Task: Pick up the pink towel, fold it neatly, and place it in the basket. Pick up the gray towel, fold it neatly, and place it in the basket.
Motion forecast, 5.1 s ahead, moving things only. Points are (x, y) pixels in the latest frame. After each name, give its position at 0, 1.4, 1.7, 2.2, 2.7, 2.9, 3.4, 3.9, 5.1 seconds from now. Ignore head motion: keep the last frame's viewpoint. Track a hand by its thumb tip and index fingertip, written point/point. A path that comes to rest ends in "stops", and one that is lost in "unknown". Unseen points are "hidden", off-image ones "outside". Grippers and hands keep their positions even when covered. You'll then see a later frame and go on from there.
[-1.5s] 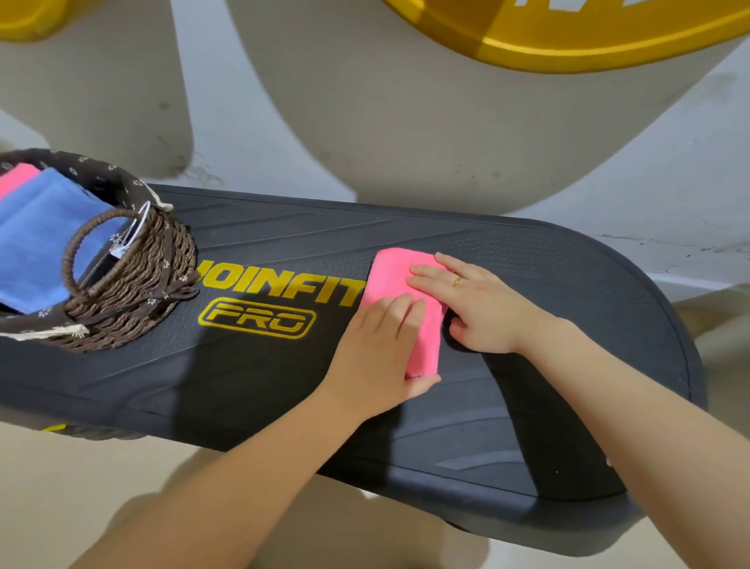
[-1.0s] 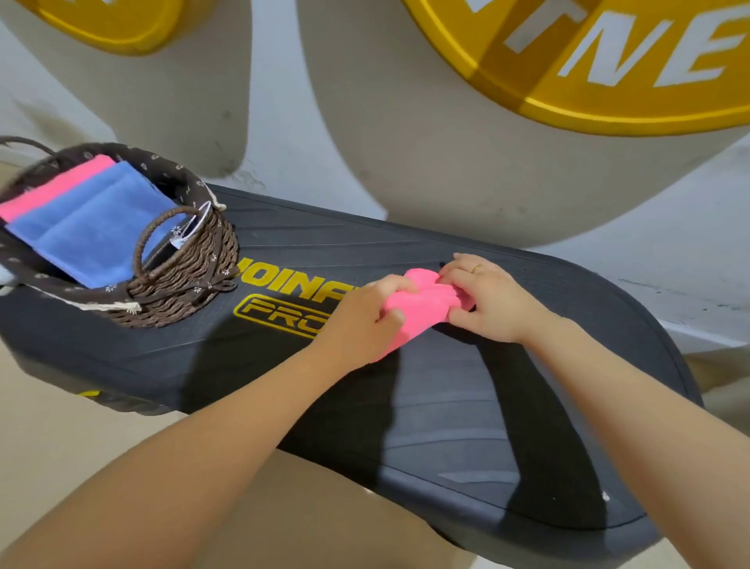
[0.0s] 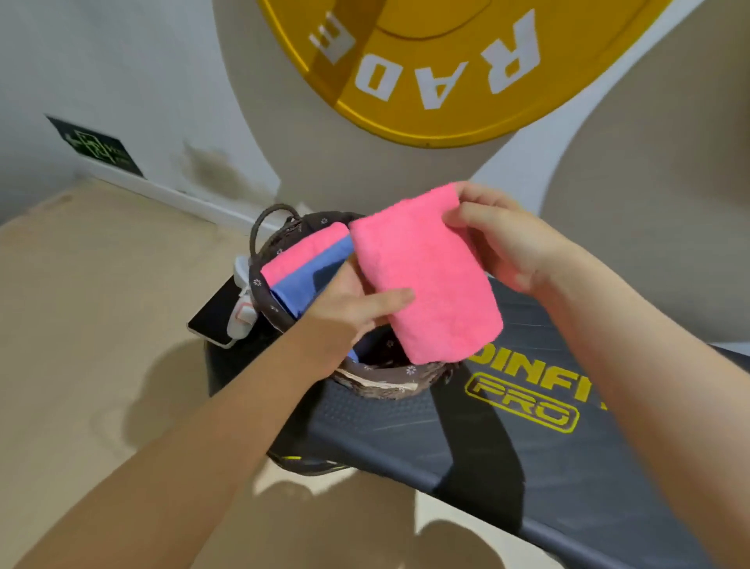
pink towel: (427, 275) (383, 315) (390, 313) (381, 315) (379, 310) (397, 300) (392, 298) stops
left hand: (417, 297)/(399, 242) (350, 323)/(331, 297) (398, 347)/(370, 349) (378, 324)/(340, 330) (415, 360)/(362, 362) (415, 320)/(411, 318) unknown
right hand: (435, 224)/(431, 208) (420, 278)/(419, 275) (406, 314)/(399, 324) (411, 333)/(410, 295) (422, 317)/(412, 308) (438, 283)/(427, 295) unknown

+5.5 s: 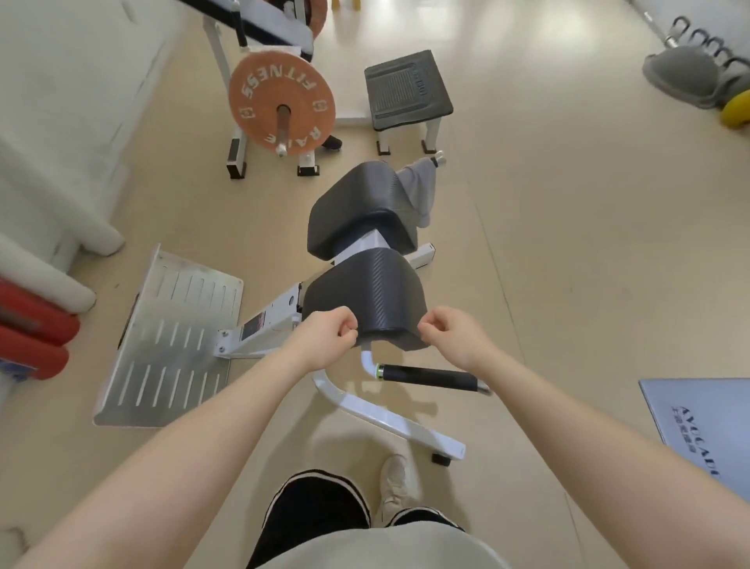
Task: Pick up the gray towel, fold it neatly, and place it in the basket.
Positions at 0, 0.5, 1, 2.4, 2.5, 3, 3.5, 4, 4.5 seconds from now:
gray towel: (418, 189) (418, 189) (418, 189) (434, 352) (428, 425) outside outside hidden hidden
left hand: (351, 327)/(354, 328) (395, 235)/(398, 237) (437, 169)/(436, 172) (396, 312)/(412, 281) (378, 411)/(394, 379) outside unknown
right hand: (424, 323)/(419, 330) (443, 244)/(441, 255) (455, 174)/(452, 178) (415, 297)/(422, 308) (400, 409)/(372, 434) outside unknown

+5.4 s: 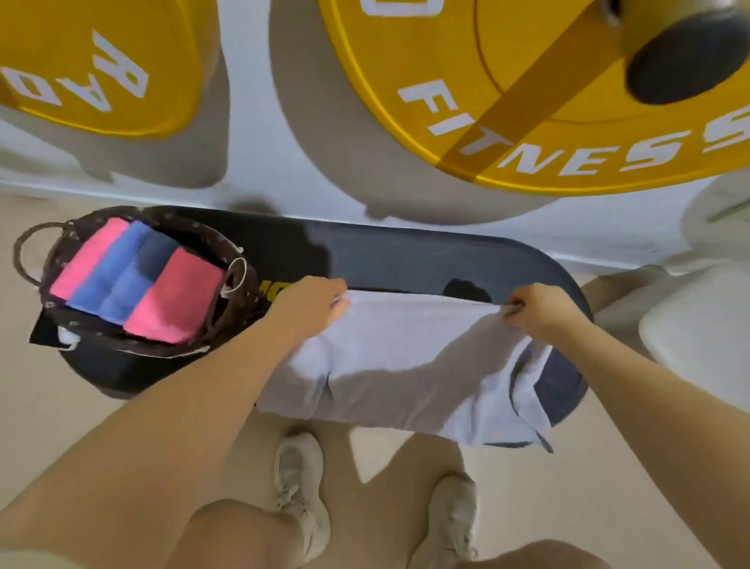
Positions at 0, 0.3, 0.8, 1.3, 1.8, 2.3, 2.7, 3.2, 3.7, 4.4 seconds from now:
gray towel: (410, 364) (409, 348) (399, 351) (383, 352) (368, 352) (380, 347) (381, 335) (407, 337) (408, 347) (410, 361)
left hand: (344, 293)/(329, 301) (346, 258)/(335, 259) (296, 318)/(293, 298) (284, 349)/(271, 348) (236, 359)/(219, 348) (393, 309)/(399, 297) (491, 297)/(489, 268) (508, 327)/(500, 273) (529, 371)/(543, 329) (518, 421)/(539, 371)
right hand: (512, 307)/(510, 318) (492, 270)/(491, 271) (321, 279)/(317, 265) (305, 285)/(305, 285) (281, 275)/(273, 245) (464, 283)/(460, 266) (530, 288)/(543, 281) (583, 278)/(575, 265) (565, 381)/(572, 403) (560, 372)/(567, 357)

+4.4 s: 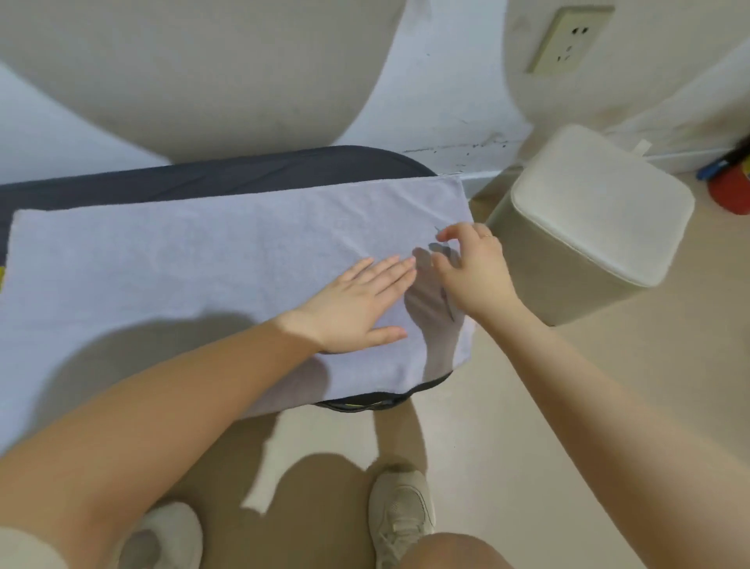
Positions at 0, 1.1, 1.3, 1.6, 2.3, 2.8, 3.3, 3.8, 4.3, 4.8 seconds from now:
gray towel: (229, 299) (172, 333) (173, 338) (168, 343) outside (113, 314) (187, 297) (212, 296) (220, 292) (203, 302)
left hand: (405, 330)/(416, 263) outside outside outside outside (60, 331)/(13, 357) (259, 331)/(216, 346) (325, 344)/(296, 354) (344, 366)/(348, 351) (179, 425)/(163, 383)
right hand: (437, 249)/(441, 234) outside (3, 283)/outside (79, 224)/(76, 216) outside (148, 182)/(133, 149) (305, 194)/(293, 166) (341, 194)/(321, 188) (329, 189)/(339, 187) (315, 336)/(324, 338)

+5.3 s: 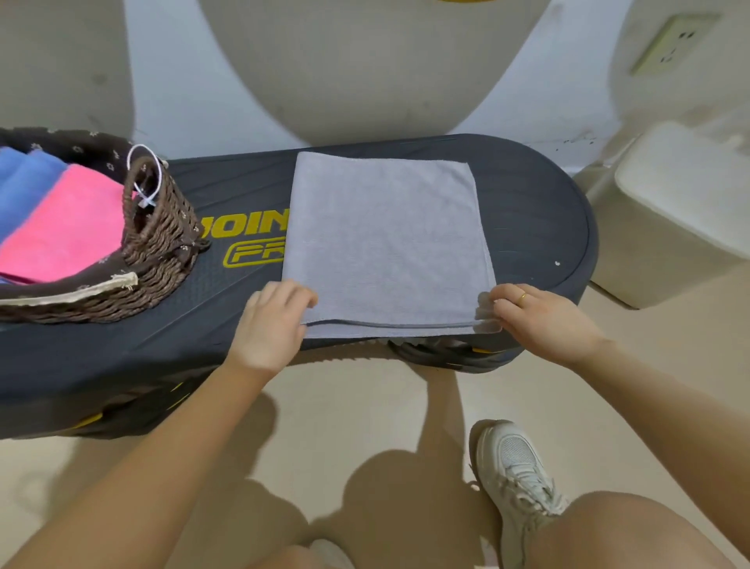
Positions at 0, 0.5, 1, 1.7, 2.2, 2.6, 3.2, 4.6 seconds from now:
gray towel: (387, 243) (383, 269) (387, 269) (388, 272) (384, 267) (378, 234) (378, 234) (384, 226)
left hand: (293, 325)/(309, 305) (292, 359)/(328, 347) (336, 227)/(323, 210) (311, 206)/(286, 188) (269, 175)/(258, 186) (350, 202)/(330, 173) (335, 304)/(320, 273) (290, 266)/(293, 284)
right hand: (518, 335)/(506, 319) (524, 334)/(523, 335) (464, 180)/(460, 185) (453, 173)/(454, 161) (437, 159)/(437, 161) (373, 198)/(364, 169) (451, 272)/(437, 239) (488, 251)/(497, 263)

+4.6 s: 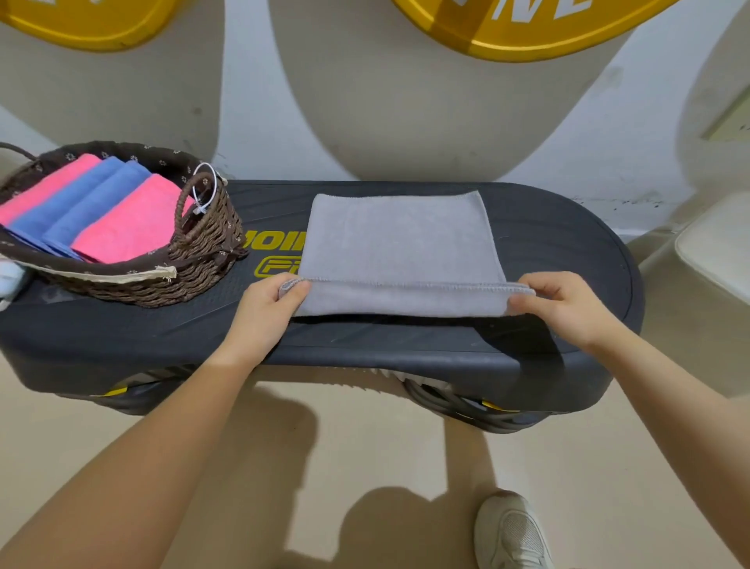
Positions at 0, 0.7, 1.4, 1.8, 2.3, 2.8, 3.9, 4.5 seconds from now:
gray towel: (401, 258) (412, 286) (407, 262) (409, 264) (406, 262) (403, 264) (372, 260) (370, 262)
left hand: (304, 281)/(305, 299) (333, 345)/(326, 347) (319, 213)/(316, 231) (326, 229)/(320, 203) (385, 262)/(352, 224) (384, 251)/(362, 220) (391, 236)/(404, 222) (351, 257)/(350, 239)
right hand: (502, 297)/(512, 312) (509, 265)/(506, 276) (502, 215)/(496, 224) (497, 222)/(502, 211) (413, 261)/(413, 228) (483, 254)/(505, 215) (382, 263)/(395, 248) (368, 260)/(388, 225)

